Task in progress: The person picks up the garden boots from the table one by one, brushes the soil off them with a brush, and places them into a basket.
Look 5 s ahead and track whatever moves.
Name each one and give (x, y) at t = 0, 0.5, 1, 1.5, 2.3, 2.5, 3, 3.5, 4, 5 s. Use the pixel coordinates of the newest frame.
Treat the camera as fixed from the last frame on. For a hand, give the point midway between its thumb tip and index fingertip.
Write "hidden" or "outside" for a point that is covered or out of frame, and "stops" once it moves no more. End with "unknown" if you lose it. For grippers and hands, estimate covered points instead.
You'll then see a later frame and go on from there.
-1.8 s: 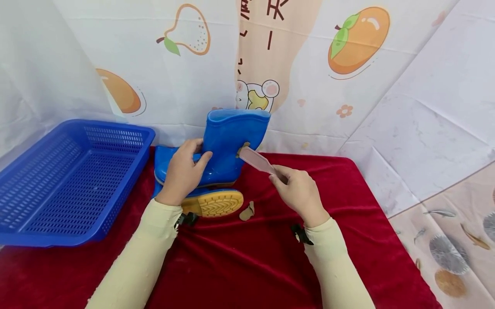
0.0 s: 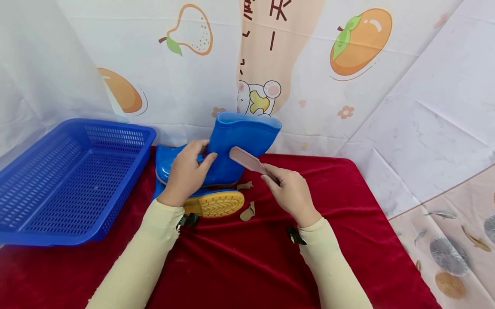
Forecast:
large blue rubber boot: (223, 159) (222, 158) (221, 157) (222, 158) (222, 157) (222, 157) (221, 155) (221, 155) (218, 153) (220, 149)
pink shoe brush: (253, 164) (252, 163) (257, 167) (283, 147) (293, 146) (288, 148) stops
right hand: (261, 172) (261, 171) (264, 177) (284, 167) (291, 163) (289, 162) stops

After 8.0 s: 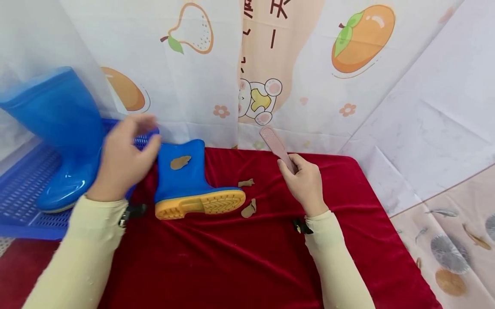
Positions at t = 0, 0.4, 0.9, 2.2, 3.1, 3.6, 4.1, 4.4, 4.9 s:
pink shoe brush: (278, 149) (275, 150) (272, 152) (268, 154) stops
oval brown soil patch: (180, 162) (180, 162) (180, 162) (180, 162) (180, 161) (179, 160) (178, 157) (179, 154) (180, 152)
left hand: (148, 125) (190, 150) (195, 153) (162, 162) (162, 168) (164, 167) (166, 159) (167, 157) (168, 152)
right hand: (281, 164) (278, 166) (275, 167) (274, 170) stops

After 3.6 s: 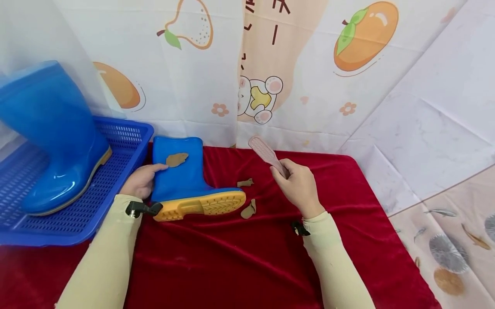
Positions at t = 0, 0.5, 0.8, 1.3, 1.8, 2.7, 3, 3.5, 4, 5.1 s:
small blue rubber boot: (186, 182) (185, 180) (185, 180) (188, 178) (195, 170) (188, 147) (195, 157) (201, 161) (199, 158) (195, 155)
pink shoe brush: (268, 155) (270, 154) (269, 155) (268, 156) (268, 156) (268, 156) (269, 156) (268, 156) (269, 152) (248, 148)
oval brown soil patch: (176, 160) (176, 156) (176, 153) (178, 151) (189, 142) (191, 132) (200, 148) (208, 160) (201, 154) (193, 151)
left hand: (161, 166) (163, 158) (164, 156) (165, 151) (175, 142) (169, 139) (182, 141) (193, 155) (190, 148) (187, 150)
right hand: (273, 170) (275, 169) (275, 170) (273, 170) (273, 170) (274, 170) (274, 171) (273, 170) (272, 167) (254, 158)

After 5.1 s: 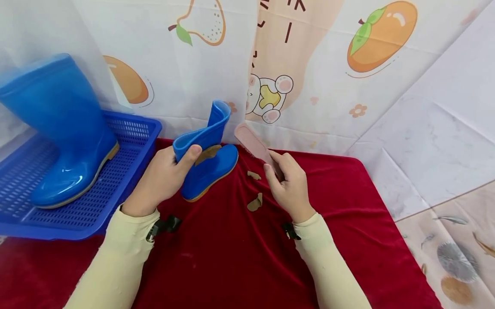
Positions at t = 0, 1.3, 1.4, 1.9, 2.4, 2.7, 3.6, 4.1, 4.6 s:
pink shoe brush: (258, 149) (238, 166) stops
oval brown soil patch: (209, 153) hidden hidden (219, 151) (220, 151) (219, 151) (220, 152) (221, 152) hidden
left hand: (196, 149) (206, 150) (209, 150) (205, 148) (203, 149) unknown
right hand: (263, 159) (246, 172) stops

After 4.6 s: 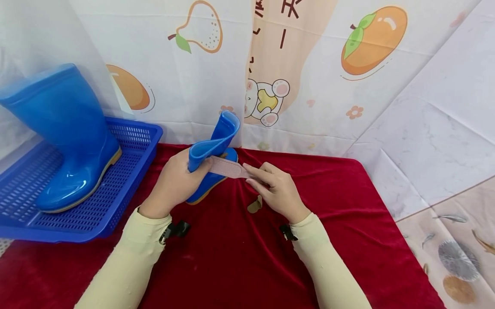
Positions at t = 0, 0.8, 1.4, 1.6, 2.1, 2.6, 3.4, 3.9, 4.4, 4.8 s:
pink shoe brush: (234, 170) (234, 170) (234, 171) (231, 172) (238, 173) (232, 174) (233, 172) (236, 170) (235, 169) (247, 162)
oval brown soil patch: hidden hidden (213, 159) (216, 170) (225, 198) stops
left hand: (206, 158) (206, 158) (199, 154) (204, 157) (201, 156) (209, 159) (211, 162) (205, 155) (206, 157) (192, 156)
right hand: (244, 175) (245, 175) (244, 176) (242, 178) (245, 177) (241, 178) (242, 176) (242, 175) (242, 174) (252, 168)

